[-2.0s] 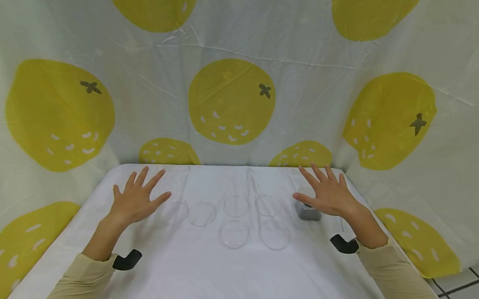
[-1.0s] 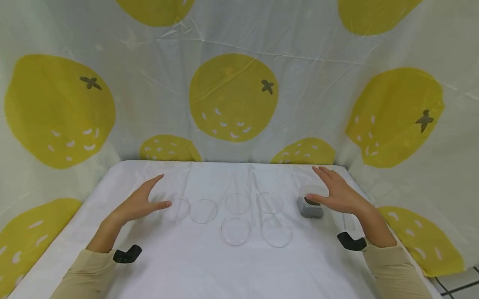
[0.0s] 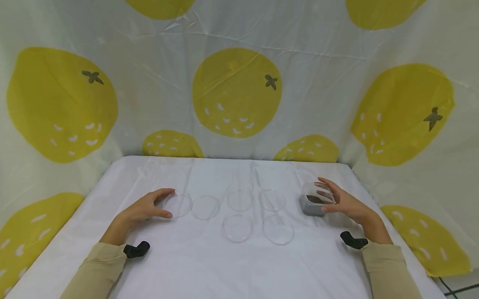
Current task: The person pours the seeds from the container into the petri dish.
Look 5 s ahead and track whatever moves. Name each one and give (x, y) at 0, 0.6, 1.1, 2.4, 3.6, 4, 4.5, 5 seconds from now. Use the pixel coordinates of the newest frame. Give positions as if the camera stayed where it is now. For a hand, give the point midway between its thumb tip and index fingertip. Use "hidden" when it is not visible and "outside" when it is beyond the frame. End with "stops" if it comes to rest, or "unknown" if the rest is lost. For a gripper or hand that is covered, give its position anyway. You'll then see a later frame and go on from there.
clear square plastic seed container: (316, 199) (314, 198) (308, 192) (267, 175) (219, 173) (206, 173) (192, 178) (184, 181)
right hand: (325, 194) (325, 194) (318, 187) (277, 170) (229, 168) (214, 170) (199, 175) (190, 180)

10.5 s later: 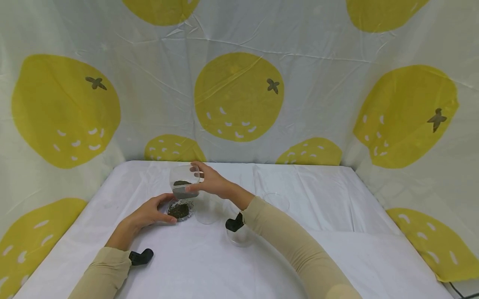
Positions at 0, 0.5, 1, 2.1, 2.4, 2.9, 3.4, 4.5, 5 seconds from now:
clear square plastic seed container: (185, 182) (184, 182) (195, 177) (237, 168) (252, 168) (270, 173) (301, 179) (325, 202) (325, 202)
right hand: (192, 176) (192, 175) (203, 169) (246, 160) (260, 161) (280, 167) (312, 174) (336, 199) (341, 186)

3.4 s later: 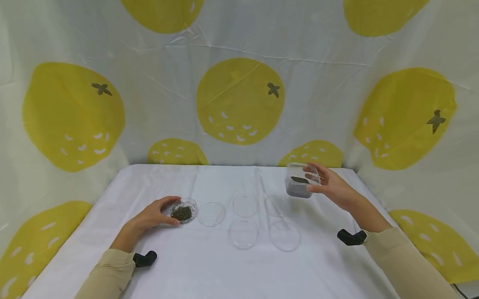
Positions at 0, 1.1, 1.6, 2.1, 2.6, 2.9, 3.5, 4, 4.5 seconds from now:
clear square plastic seed container: (302, 180) (326, 203) stops
right hand: (312, 176) (338, 201) (342, 188) (336, 178) (314, 172) (297, 171) (266, 177) (243, 182) (224, 189)

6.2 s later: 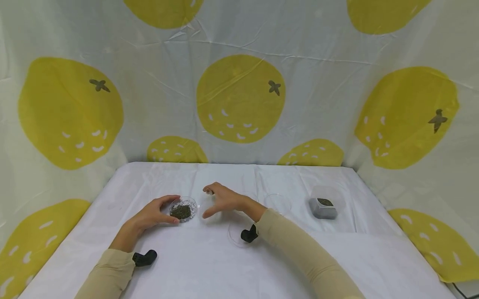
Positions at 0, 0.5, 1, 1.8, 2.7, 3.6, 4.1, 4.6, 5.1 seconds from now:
clear round petri dish lid: (201, 204) (195, 202) (186, 205) (184, 207) (182, 208) (181, 208) (181, 209) stops
left hand: (184, 210) (185, 210) (183, 210) (183, 211) (183, 209) (182, 209) (182, 209) (180, 203) (187, 192)
right hand: (207, 203) (200, 201) (192, 205) (192, 208) (191, 208) (190, 208) (191, 207) (197, 197) (211, 183)

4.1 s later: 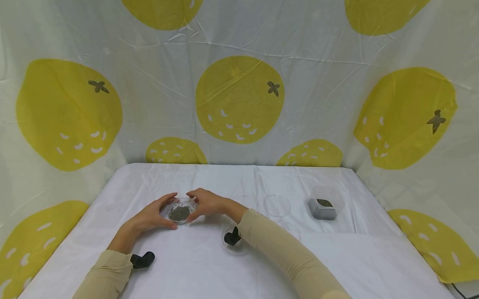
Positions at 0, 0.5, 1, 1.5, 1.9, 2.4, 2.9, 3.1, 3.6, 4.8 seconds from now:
left hand: (181, 210) (179, 204) (186, 193) (194, 187) (206, 185) (226, 186) (241, 193) (245, 196) (248, 203) (249, 206)
right hand: (190, 208) (196, 198) (210, 184) (226, 174) (250, 167) (279, 167) (311, 171) (325, 171) (341, 179) (336, 197)

